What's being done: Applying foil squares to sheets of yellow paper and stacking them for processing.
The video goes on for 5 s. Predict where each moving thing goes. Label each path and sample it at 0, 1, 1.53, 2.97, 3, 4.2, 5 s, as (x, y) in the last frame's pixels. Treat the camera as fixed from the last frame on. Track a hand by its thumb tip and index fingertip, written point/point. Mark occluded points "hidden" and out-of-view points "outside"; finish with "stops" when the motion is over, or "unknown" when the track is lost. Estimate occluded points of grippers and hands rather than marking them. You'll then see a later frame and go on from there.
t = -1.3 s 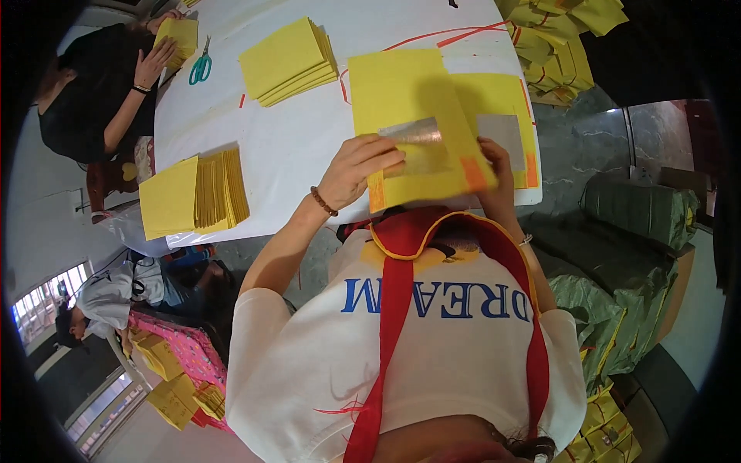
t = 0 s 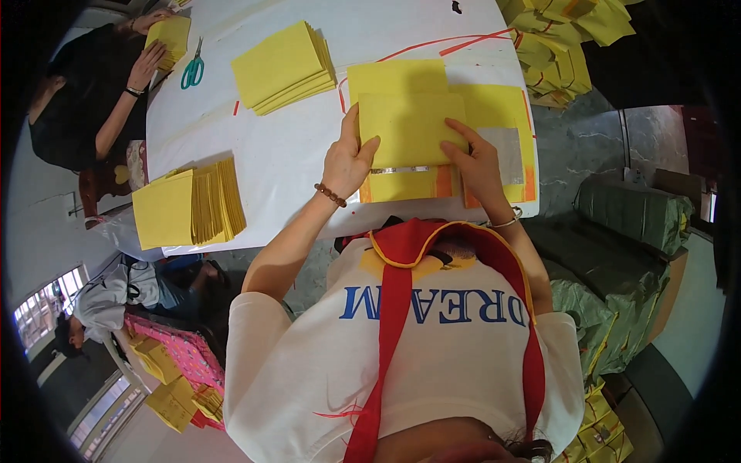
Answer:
yellow paper sheet with foil square: (411, 132) (417, 129) (413, 129) (289, 65) (288, 67) (273, 63) (273, 63)
left hand: (375, 141)/(354, 109) (431, 163)/(432, 124) (414, 158)/(412, 108) (302, 92)/(302, 65) (302, 93)/(300, 65) (385, 198)/(394, 167) (381, 172)/(382, 167)
right hand: (444, 146)/(446, 123) (441, 146)/(448, 119) (403, 170)/(417, 127) (451, 160)/(451, 145) (451, 160)/(451, 145) (459, 146)/(447, 142) (459, 151)/(440, 158)

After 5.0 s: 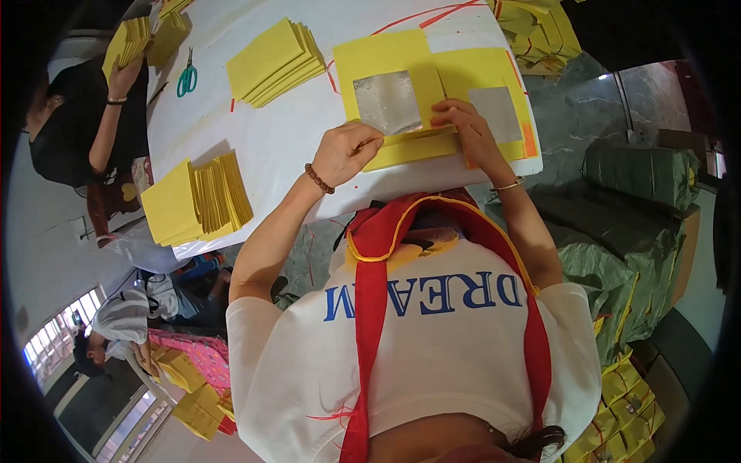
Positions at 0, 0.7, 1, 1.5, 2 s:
yellow paper sheet with foil square: (390, 95) (391, 96) (391, 95) (396, 110) (393, 100)
left hand: (378, 142)/(379, 138) (375, 139)/(376, 140) (374, 140)/(377, 140) (362, 155)/(369, 138) (358, 117)/(361, 116)
right hand: (452, 113)/(435, 123) (450, 113)/(437, 114) (440, 125)/(436, 117) (452, 131)/(439, 117) (428, 109)/(433, 81)

